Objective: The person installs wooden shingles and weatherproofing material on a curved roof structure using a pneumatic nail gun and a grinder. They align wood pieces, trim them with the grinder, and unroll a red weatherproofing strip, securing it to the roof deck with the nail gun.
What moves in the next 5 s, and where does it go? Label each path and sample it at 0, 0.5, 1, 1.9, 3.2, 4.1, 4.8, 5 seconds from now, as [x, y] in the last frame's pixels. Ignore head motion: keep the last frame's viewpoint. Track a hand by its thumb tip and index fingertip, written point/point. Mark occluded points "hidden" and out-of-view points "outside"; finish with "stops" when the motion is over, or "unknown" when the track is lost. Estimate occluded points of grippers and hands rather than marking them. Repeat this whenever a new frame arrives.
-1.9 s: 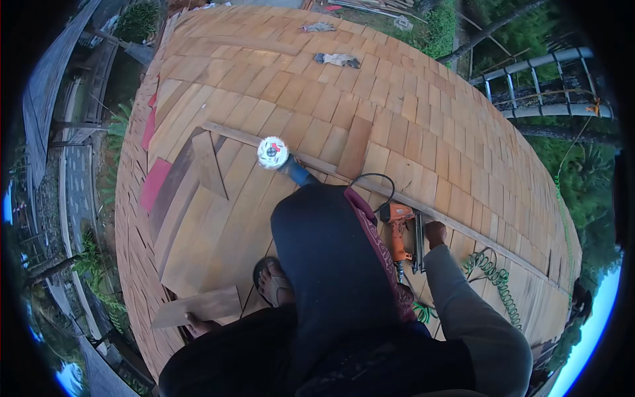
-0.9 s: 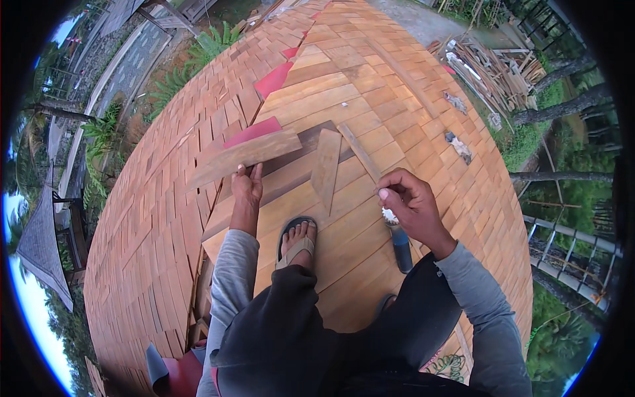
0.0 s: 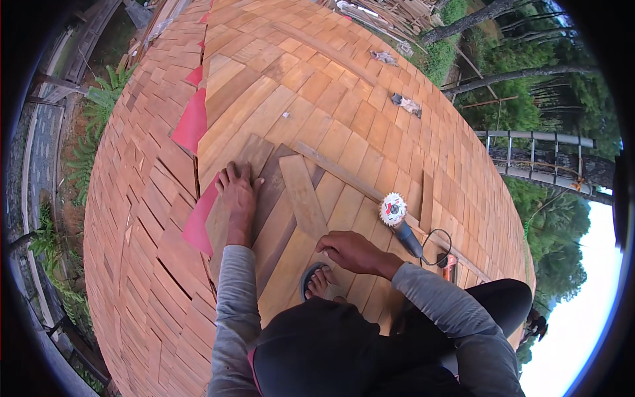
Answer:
long angle-cut wooden shingle: [236, 189] [233, 181] [214, 172] [230, 181] [235, 183] stops
left hand: [259, 182]/[247, 164] [251, 175]/[247, 161] [222, 177]/[223, 162] [246, 199]/[237, 175] [245, 266]/[271, 257] [354, 395]/[351, 392] outside/[215, 396] [199, 337]/[178, 322]
right hand: [331, 248]/[326, 245] [502, 221]/[500, 221] [405, 308]/[404, 305] [436, 235]/[434, 232] [288, 268]/[279, 264] [352, 195]/[343, 189] [475, 155]/[473, 140] [479, 222]/[481, 219]

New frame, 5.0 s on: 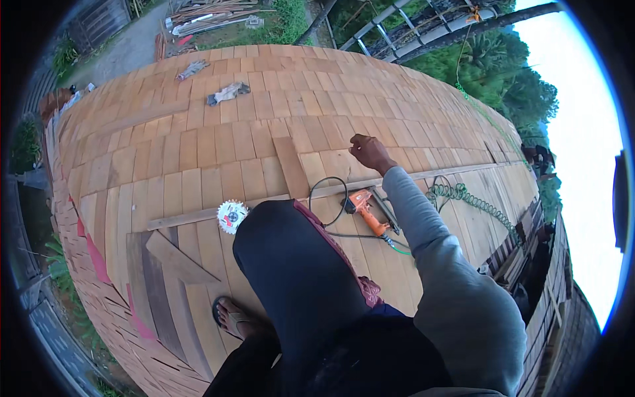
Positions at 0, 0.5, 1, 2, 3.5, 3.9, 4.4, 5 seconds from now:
orange pneumatic nail gun: [368, 211] [352, 185] [313, 124] [132, 244] [128, 264] [135, 243] [128, 237] [147, 241]
long angle-cut wooden shingle: [139, 278] [132, 286] [146, 280] [144, 282] [136, 293] [133, 289] stops
medium pointed wooden shingle: [179, 259] [179, 259] [179, 259] [179, 259] [179, 259] [179, 259] [179, 259] [159, 316]
left hand: [183, 396]/[170, 393] [145, 332]/[125, 321] [156, 295]/[137, 291] [156, 291]/[139, 288] [150, 297]/[137, 291] [153, 298]/[139, 291] [190, 283]/[171, 274] [197, 310]/[191, 302]
right hand: [348, 150]/[351, 143] [362, 214]/[372, 200] [324, 120]/[339, 109] [133, 242]/[134, 230] [132, 263]/[131, 252] [137, 240]/[135, 232] [132, 236]/[131, 227] [151, 240]/[150, 227]

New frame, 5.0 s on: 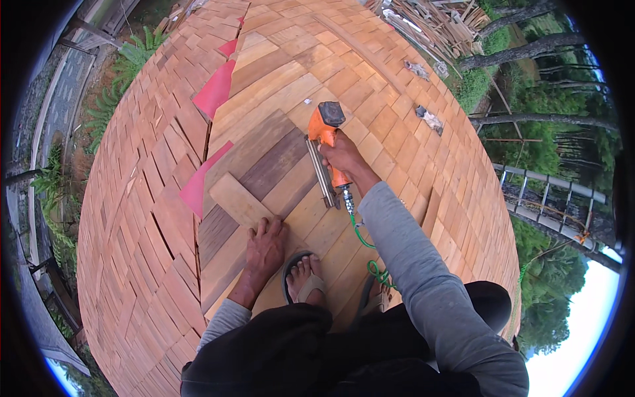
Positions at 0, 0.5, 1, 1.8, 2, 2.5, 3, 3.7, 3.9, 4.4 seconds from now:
orange pneumatic nail gun: [327, 146] [352, 183] [345, 191] [350, 192] [345, 194] [345, 191] [297, 113] [281, 106] [268, 125] [257, 127]
medium pointed wooden shingle: [243, 204] [236, 202] [205, 213] [245, 120] [243, 123] [247, 119] [246, 123] [240, 126] [229, 135] [229, 135]
left hand: [284, 239]/[285, 226] [274, 242]/[271, 225] [231, 230]/[200, 208] [256, 127]/[255, 114] [251, 132]/[251, 119] [250, 134]/[251, 120] [253, 134]/[255, 121] [224, 133]/[221, 110] [199, 157]/[190, 134] [220, 293]/[204, 280]
right hand: [321, 146]/[326, 135] [340, 181]/[344, 170] [338, 192]/[340, 182] [344, 194]/[347, 186] [340, 196]/[345, 186] [338, 197]/[344, 182] [287, 114]/[292, 106] [272, 110]/[273, 101] [262, 128]/[260, 118] [252, 134]/[251, 126]

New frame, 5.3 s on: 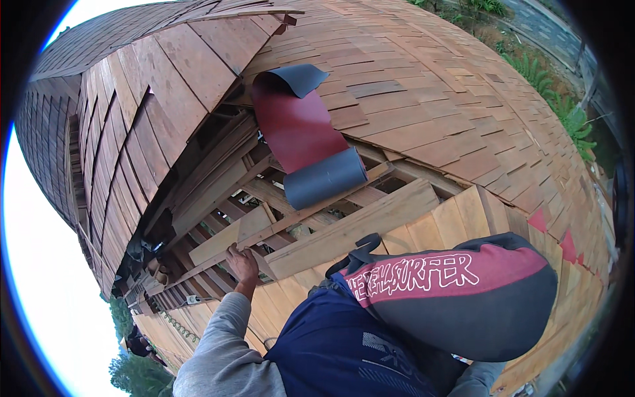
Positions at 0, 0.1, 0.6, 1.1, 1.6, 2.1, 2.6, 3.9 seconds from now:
orange pneumatic nail gun: hidden hidden hidden [531, 294] [546, 295] [532, 302] [517, 308] [503, 312]
small wooden shingle piece: hidden hidden hidden hidden hidden hidden [424, 118] [554, 257]
left hand: [248, 248]/[235, 242] [251, 245]/[237, 239] [263, 207]/[243, 200] [204, 157]/[199, 160] [194, 159]/[188, 162] [189, 163]/[182, 163] [405, 106]/[413, 92] [553, 257]/[558, 258]
right hand: [528, 288]/[531, 285] [528, 287]/[531, 284] [523, 287]/[526, 284] [530, 288]/[533, 285] [530, 300]/[532, 297] [527, 312]/[529, 309] [518, 299]/[519, 302] [504, 306]/[504, 309]

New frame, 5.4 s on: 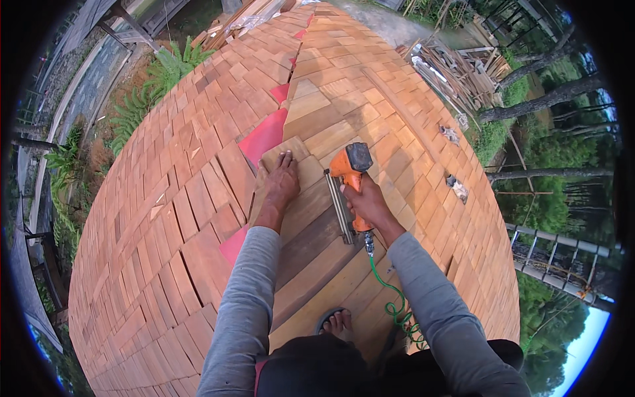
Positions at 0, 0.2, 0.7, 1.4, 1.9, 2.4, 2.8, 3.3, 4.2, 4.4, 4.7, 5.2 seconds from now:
orange pneumatic nail gun: [350, 184] [336, 157] [333, 157] [314, 147] [296, 166] [272, 166] [319, 225] [340, 252] [327, 254] [328, 245] [440, 241] [520, 316]
left hand: [291, 171]/[293, 159] [293, 173]/[296, 160] [280, 174]/[278, 165] [282, 179]/[279, 168] [316, 249]/[303, 232] [315, 259]/[305, 261] [317, 267]/[301, 266] [273, 354]/[264, 347] [290, 359]/[275, 345] [304, 336]/[290, 322] [323, 312]/[311, 299] [325, 298]/[320, 290]
right hand: [342, 187]/[349, 179] [328, 159]/[334, 152] [325, 161]/[327, 152] [308, 151]/[310, 141] [293, 173]/[294, 162] [279, 186]/[281, 174] [311, 240]/[320, 221] [334, 264]/[340, 247] [328, 265]/[336, 250] [324, 263]/[334, 251] [409, 250]/[418, 238] [507, 327]/[517, 308]

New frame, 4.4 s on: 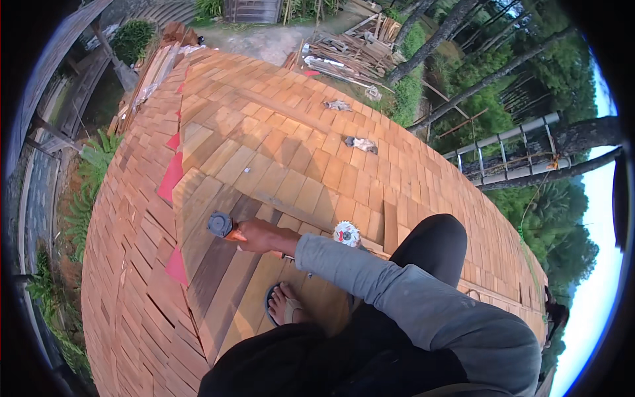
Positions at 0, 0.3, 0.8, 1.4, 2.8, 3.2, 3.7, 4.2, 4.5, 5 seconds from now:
orange pneumatic nail gun: [230, 229] [273, 172] [468, 213] [438, 302] [434, 292] [437, 300] stops
blue angle grinder with white blade: [346, 237] [346, 237] [346, 237] [346, 237] [346, 237] [346, 237] [346, 237] [386, 251] [408, 259] [439, 269]
left hand: [265, 324]/[247, 315] [272, 297]/[258, 290] [273, 286]/[264, 281] [285, 253]/[276, 241] [365, 154]/[362, 121] [355, 173]/[358, 140] [389, 225]/[399, 221] [368, 260]/[375, 256] [370, 265]/[377, 260] [422, 276]/[428, 268]
right hand: [240, 248]/[246, 236] [270, 196]/[281, 186] [468, 233]/[465, 211] [430, 305]/[432, 296] [424, 290]/[434, 282] [388, 294]/[398, 281] [367, 367]/[387, 350] [367, 359]/[384, 344] [368, 356]/[384, 342] [386, 349]/[400, 342]

